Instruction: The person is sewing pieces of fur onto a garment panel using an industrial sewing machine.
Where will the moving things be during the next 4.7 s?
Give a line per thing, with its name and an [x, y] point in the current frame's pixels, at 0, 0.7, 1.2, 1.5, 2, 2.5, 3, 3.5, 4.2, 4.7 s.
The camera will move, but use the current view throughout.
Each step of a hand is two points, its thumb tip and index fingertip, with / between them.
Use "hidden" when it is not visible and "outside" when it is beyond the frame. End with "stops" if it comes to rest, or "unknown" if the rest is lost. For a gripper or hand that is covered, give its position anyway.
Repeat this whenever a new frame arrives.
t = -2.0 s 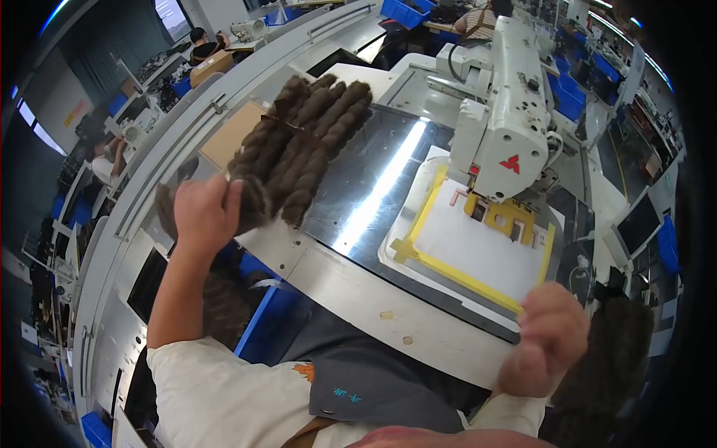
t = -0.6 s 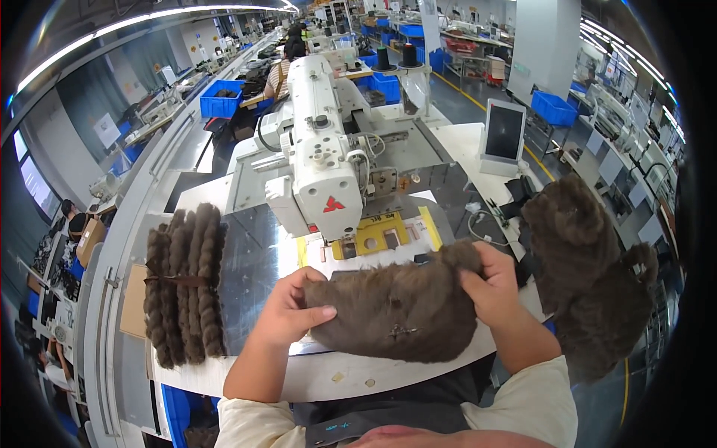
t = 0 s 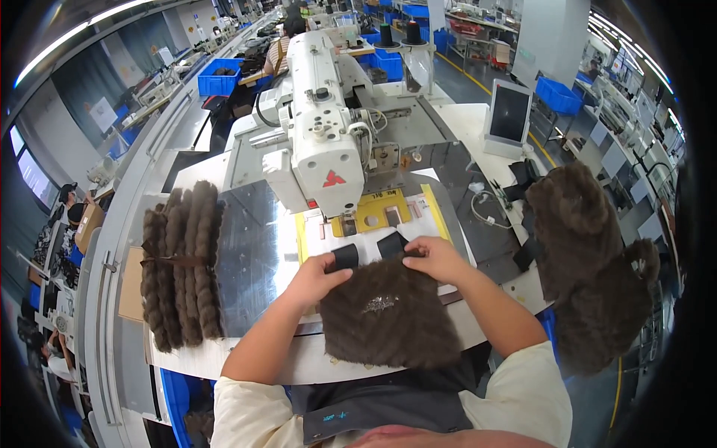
brown fur panel with silver ornament and black straps: [388, 314] [390, 312] [394, 300] [393, 299] [396, 295] [406, 304] [406, 293] [403, 294] [399, 295] [389, 283]
left hand: [348, 275]/[342, 273] [317, 247]/[315, 245] [311, 230]/[305, 221] [319, 214]/[316, 211] [328, 270]/[321, 255] [356, 291]/[353, 270] [357, 264]/[360, 252] unknown
right hand: [405, 264]/[408, 255] [403, 251]/[400, 247] [416, 222]/[419, 212] [412, 204]/[408, 198] [437, 248]/[436, 230] [438, 262]/[440, 247] [437, 229]/[446, 215] [426, 180]/[422, 177] [441, 260]/[446, 254] [422, 240]/[423, 227]

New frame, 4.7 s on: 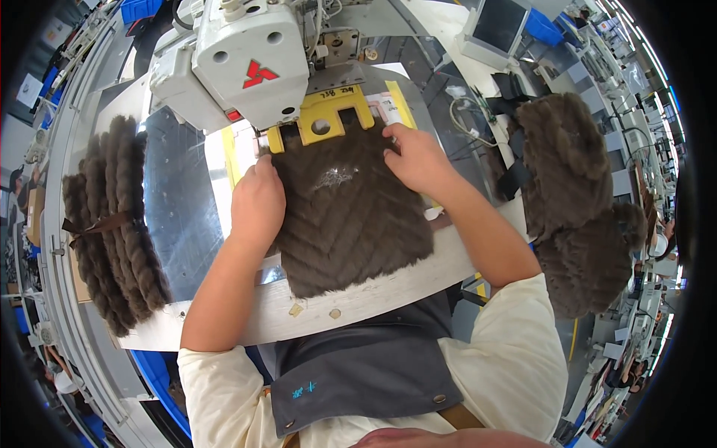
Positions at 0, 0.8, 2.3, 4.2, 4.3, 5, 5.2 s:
brown fur panel with silver ornament and black straps: [347, 206] [344, 200] [343, 201] [340, 201] [337, 200] [333, 203] [336, 192]
left hand: [272, 171]/[266, 159] [260, 165]/[260, 159] [259, 174]/[255, 160] [264, 163]/[260, 153] [265, 161]/[261, 153] [254, 169]/[253, 161] [263, 159]/[258, 150]
right hand: [386, 151]/[388, 134] [381, 138]/[375, 110] [381, 144]/[379, 116] [420, 101]/[411, 87] [447, 81]/[437, 68] [596, 38]/[589, 24] [608, 46]/[601, 31]

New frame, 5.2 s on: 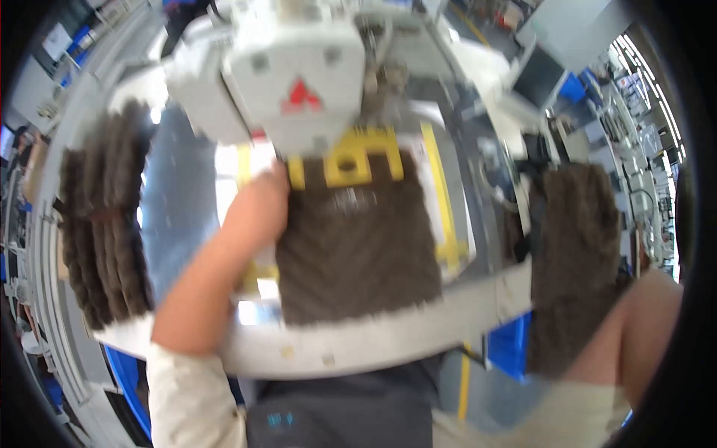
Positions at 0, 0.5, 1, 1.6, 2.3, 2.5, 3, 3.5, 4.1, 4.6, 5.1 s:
twisted brown fur strip: hidden hidden [127, 192] [72, 96] [334, 193] [343, 195] [364, 205] [406, 228] [419, 237] [425, 237] [425, 236]
left hand: [286, 190]/[282, 179] [289, 197]/[284, 176] [139, 165]/[126, 163] [82, 81]/[77, 89] [267, 167]/[262, 151] [287, 172]/[284, 159] [277, 175]/[274, 155] [332, 246]/[321, 191] [341, 248]/[333, 232] [337, 250]/[330, 235] [338, 248]/[336, 231]
right hand: [650, 154]/[647, 138] [394, 199]/[407, 155] [368, 205]/[387, 160] [371, 198]/[385, 157] [395, 228]/[389, 203] [380, 224]/[383, 192] [382, 228]/[383, 198] [366, 235]/[364, 210] [346, 261]/[346, 230] [354, 256]/[361, 243] [356, 254]/[359, 238]

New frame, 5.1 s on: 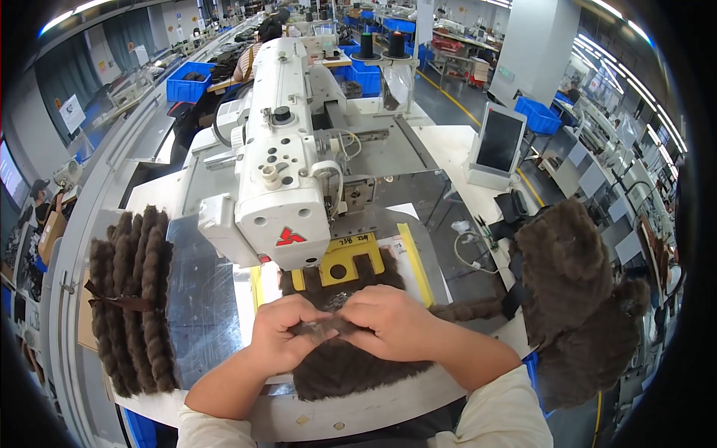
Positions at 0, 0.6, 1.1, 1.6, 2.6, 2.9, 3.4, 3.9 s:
twisted brown fur strip: [403, 316] [393, 314] [384, 317] [385, 318] [379, 327] [365, 333] [376, 339] [373, 332]
left hand: [333, 334]/[328, 322] [331, 323]/[329, 307] [329, 311]/[328, 302] [331, 311]/[329, 303] [346, 341]/[344, 318] [328, 338]/[338, 327] [359, 323]/[358, 317] [315, 314]/[315, 292]
right hand: [347, 338]/[348, 325] [357, 341]/[359, 319] outside outside [347, 337]/[349, 324] [355, 340]/[345, 319] [356, 303]/[363, 293] [320, 281]/[325, 273]

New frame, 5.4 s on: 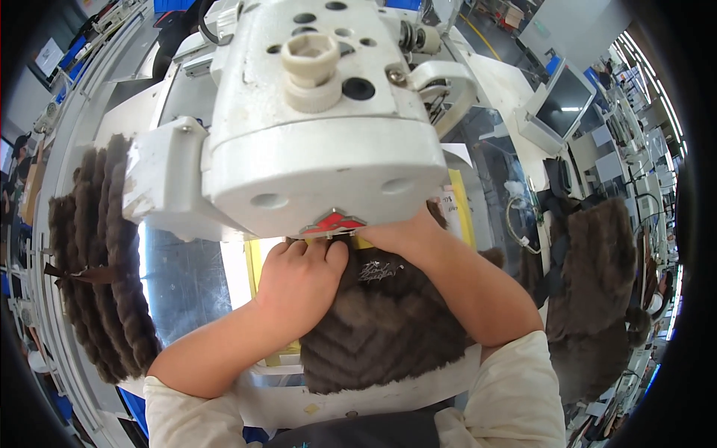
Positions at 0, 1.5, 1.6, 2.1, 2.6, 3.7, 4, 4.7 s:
twisted brown fur strip: [409, 306] [403, 290] [403, 289] [417, 290] [416, 285] [411, 276] [403, 275] [389, 278]
left hand: [325, 268]/[326, 261] [317, 273]/[323, 259] [318, 272]/[324, 258] [335, 315]/[355, 266] [342, 319]/[355, 266] [345, 296]/[346, 241] [337, 300]/[335, 242] [307, 287]/[307, 228]
right hand: [341, 211]/[348, 205] [361, 252]/[344, 247] [363, 251]/[345, 246] [373, 252]/[354, 243] [374, 250]/[355, 242] [369, 210]/[355, 209] [354, 207]/[355, 205] [364, 254]/[329, 241]

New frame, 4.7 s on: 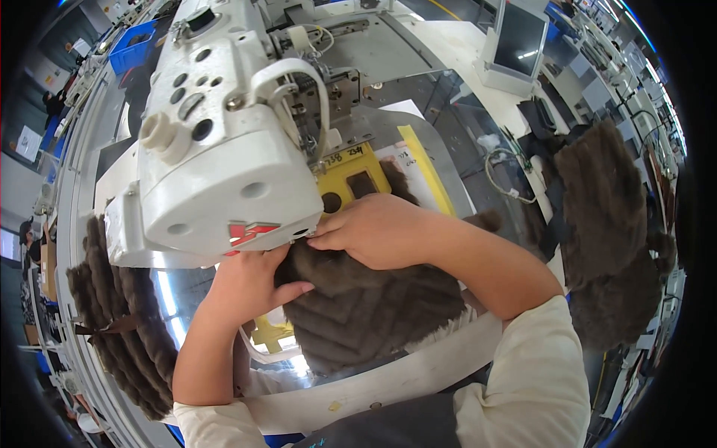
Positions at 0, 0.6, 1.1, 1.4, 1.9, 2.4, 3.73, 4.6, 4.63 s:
twisted brown fur strip: [381, 263] [378, 267] [379, 279] [385, 279] [384, 285] [403, 286] [252, 385] [272, 388] [272, 389]
left hand: [305, 288]/[291, 234] [300, 289]/[292, 237] [300, 309]/[297, 246] [310, 311]/[306, 248] [311, 307]/[304, 251] [320, 302]/[309, 243] [256, 442]/[232, 435] outside outside
right hand: [350, 245]/[314, 241] [343, 247]/[316, 245] [346, 266]/[326, 263] [352, 268]/[340, 266] [343, 280]/[331, 267] [429, 301]/[424, 280] [336, 402]/[325, 383] [287, 408]/[295, 420] [287, 411]/[296, 423]

